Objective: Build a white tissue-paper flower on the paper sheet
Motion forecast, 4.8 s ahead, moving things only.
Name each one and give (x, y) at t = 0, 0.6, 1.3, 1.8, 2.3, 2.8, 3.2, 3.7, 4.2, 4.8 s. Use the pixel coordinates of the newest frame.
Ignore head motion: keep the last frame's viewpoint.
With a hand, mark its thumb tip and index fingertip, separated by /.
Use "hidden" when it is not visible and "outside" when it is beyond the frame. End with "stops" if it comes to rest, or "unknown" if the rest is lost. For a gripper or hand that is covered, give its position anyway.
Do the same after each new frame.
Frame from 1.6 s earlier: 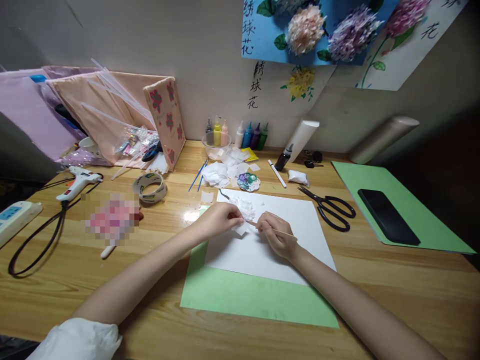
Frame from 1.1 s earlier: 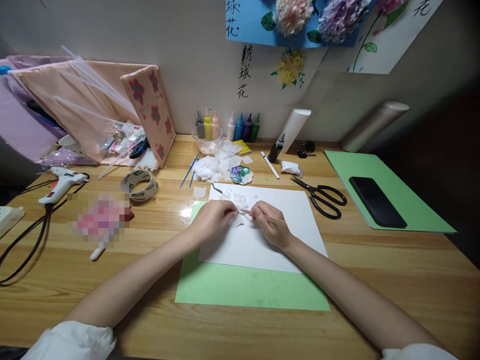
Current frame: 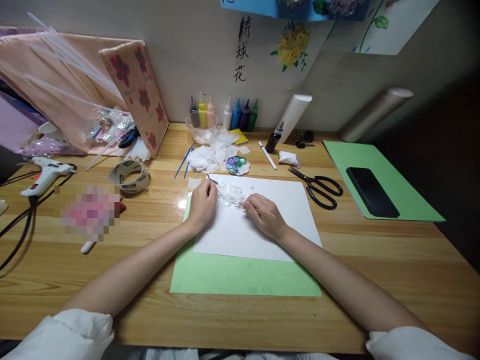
wooden craft stick: (259, 210) (255, 212) (262, 213) (268, 217) (262, 218) (258, 211) (259, 212) (257, 209) (264, 216) (264, 216)
small white tissue square: (193, 184) (193, 184) (193, 185) (229, 208) (235, 207) hidden hidden hidden hidden hidden
left hand: (214, 185)/(213, 195) (213, 186)/(212, 196) (187, 180)/(184, 184) (234, 200)/(229, 201) (234, 203)/(233, 199) (219, 182)/(220, 190) (213, 181)/(214, 193) (212, 181)/(213, 194) (197, 170)/(196, 160) (191, 166)/(195, 165)
right hand: (246, 204)/(248, 213) (244, 205)/(247, 214) (254, 205)/(251, 216) (258, 208)/(253, 219) (253, 211)/(249, 220) (246, 205)/(246, 212) (247, 204)/(247, 214) (246, 201)/(247, 212) (255, 207)/(250, 218) (255, 208)/(251, 219)

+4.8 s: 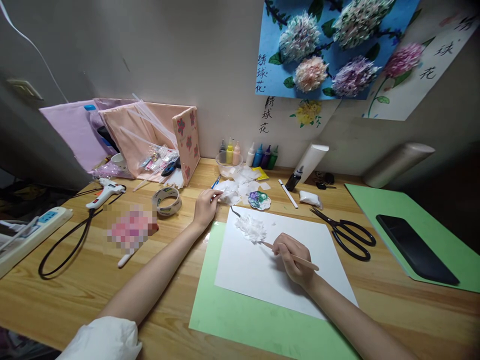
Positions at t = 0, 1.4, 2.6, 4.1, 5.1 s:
small white tissue square: (223, 198) (260, 245) (257, 242) hidden hidden
left hand: (220, 196)/(223, 195) (253, 241)/(256, 237) (252, 237)/(254, 232) (216, 206)/(210, 200) (216, 203)/(217, 204)
right hand: (281, 245)/(277, 257) (282, 239)/(275, 250) (272, 248)/(270, 257) (275, 250)/(270, 257) (278, 253)/(270, 260)

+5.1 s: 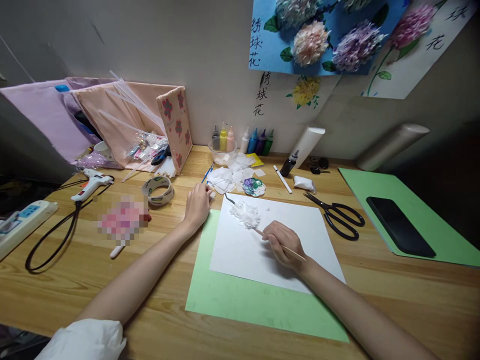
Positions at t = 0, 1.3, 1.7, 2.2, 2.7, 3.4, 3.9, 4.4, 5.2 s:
wooden craft stick: (280, 244) (290, 248) (270, 236) (261, 233) (264, 229) (262, 225) (263, 225) (291, 210) (285, 211)
white paper sheet: (272, 242) (281, 238) stops
small white tissue square: (211, 194) (241, 232) (248, 224) (245, 221) hidden hidden hidden hidden hidden
small white tissue square: hidden hidden hidden hidden hidden hidden hidden (210, 184) (228, 193)
left hand: (209, 191)/(210, 192) (239, 225)/(244, 225) (242, 218)/(246, 218) (244, 215)/(246, 214) (243, 214)/(245, 212) (243, 213)/(245, 212) (239, 204)/(239, 206) (213, 187)/(209, 183) (229, 193)/(227, 195)
right hand: (271, 237)/(264, 243) (286, 247)/(276, 249) (261, 229)/(257, 236) (252, 226)/(250, 231) (254, 219)/(254, 229) (253, 217)/(253, 227) (255, 217)/(254, 226) (294, 196)/(285, 209) (286, 199)/(280, 212)

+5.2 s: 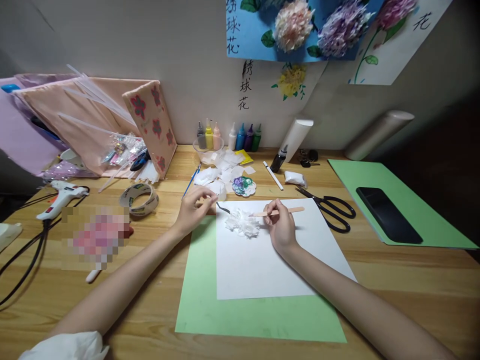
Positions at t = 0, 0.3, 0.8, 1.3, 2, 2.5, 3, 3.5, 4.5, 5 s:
wooden craft stick: (277, 212) (278, 216) (257, 241) (254, 239) (255, 235) (257, 231) (268, 233) (273, 234) (257, 236) (255, 238)
small white tissue square: (215, 198) (239, 240) (238, 231) hidden hidden hidden hidden hidden hidden hidden
small white tissue square: hidden hidden hidden hidden hidden (222, 192) (222, 193) (232, 233) (232, 232) hidden
left hand: (216, 198)/(215, 200) (235, 237)/(233, 238) (235, 227)/(232, 229) (229, 216)/(227, 223) (226, 214)/(222, 225) (226, 215)/(223, 225) (221, 211)/(227, 202) (222, 228)/(234, 228) (225, 227)/(229, 226) (224, 224)/(225, 227)
right hand: (277, 199)/(271, 214) (277, 202)/(269, 219) (248, 233)/(246, 243) (244, 232)/(243, 241) (247, 227)/(245, 238) (249, 223)/(247, 235) (262, 223)/(254, 236) (267, 222)/(259, 236) (245, 229)/(245, 239) (244, 232)/(245, 242)

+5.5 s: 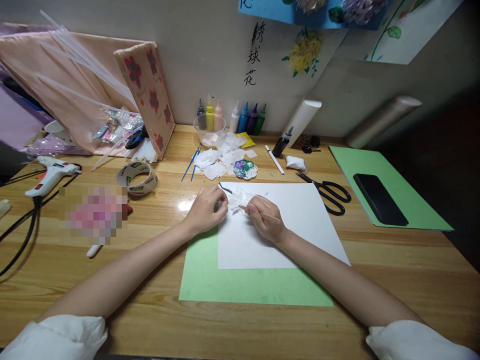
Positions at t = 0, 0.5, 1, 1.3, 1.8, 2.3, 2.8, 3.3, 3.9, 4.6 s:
wooden craft stick: (259, 214) (258, 212) (265, 220) (257, 219) (275, 214) (275, 223) (256, 221) (257, 223) (262, 218) (256, 217)
small white tissue square: (215, 171) (215, 171) (213, 171) (212, 172) (212, 172) (237, 216) (236, 212) hidden hidden hidden
left hand: (225, 203)/(226, 205) (224, 201)/(225, 205) (210, 179)/(209, 183) (208, 177)/(207, 178) (209, 173)/(208, 176) (231, 212)/(235, 210) (231, 204)/(233, 203) (224, 197)/(226, 197) stops
right hand: (250, 206)/(248, 217) (250, 206)/(248, 217) (259, 211)/(249, 221) (251, 209)/(243, 221) (270, 203)/(260, 212) (268, 212)/(259, 223) (247, 215)/(244, 222) (248, 213)/(246, 223) (254, 209)/(249, 220) (245, 208)/(246, 219)

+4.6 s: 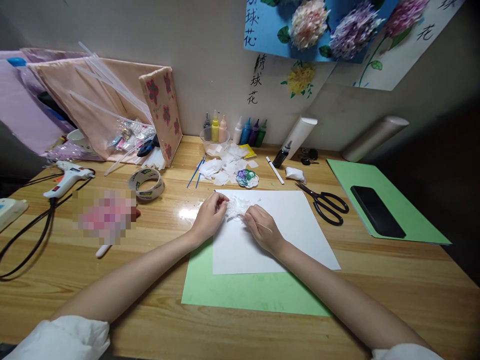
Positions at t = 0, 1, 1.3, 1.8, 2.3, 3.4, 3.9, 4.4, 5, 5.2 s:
wooden craft stick: (257, 223) (267, 229) (266, 230) (260, 228) (259, 221) (249, 228) (250, 228) (260, 229) (262, 226) (263, 226)
small white tissue square: hidden (214, 166) (211, 167) (239, 255) (238, 222) (232, 217) hidden hidden hidden hidden
left hand: (225, 203)/(228, 203) (216, 174)/(216, 175) (209, 176)/(209, 177) (237, 247)/(233, 247) (233, 221)/(233, 223) (226, 210)/(226, 215) (224, 209)/(225, 213) (220, 201)/(222, 206) (225, 179)/(224, 183) (223, 178)/(223, 182)
right hand: (247, 214)/(248, 225) (262, 220)/(255, 229) (260, 222)/(253, 230) (253, 222)/(249, 231) (251, 215)/(248, 223) (240, 224)/(241, 230) (239, 225)/(241, 231) (251, 222)/(245, 230) (256, 220)/(249, 229) (256, 220)/(249, 229)

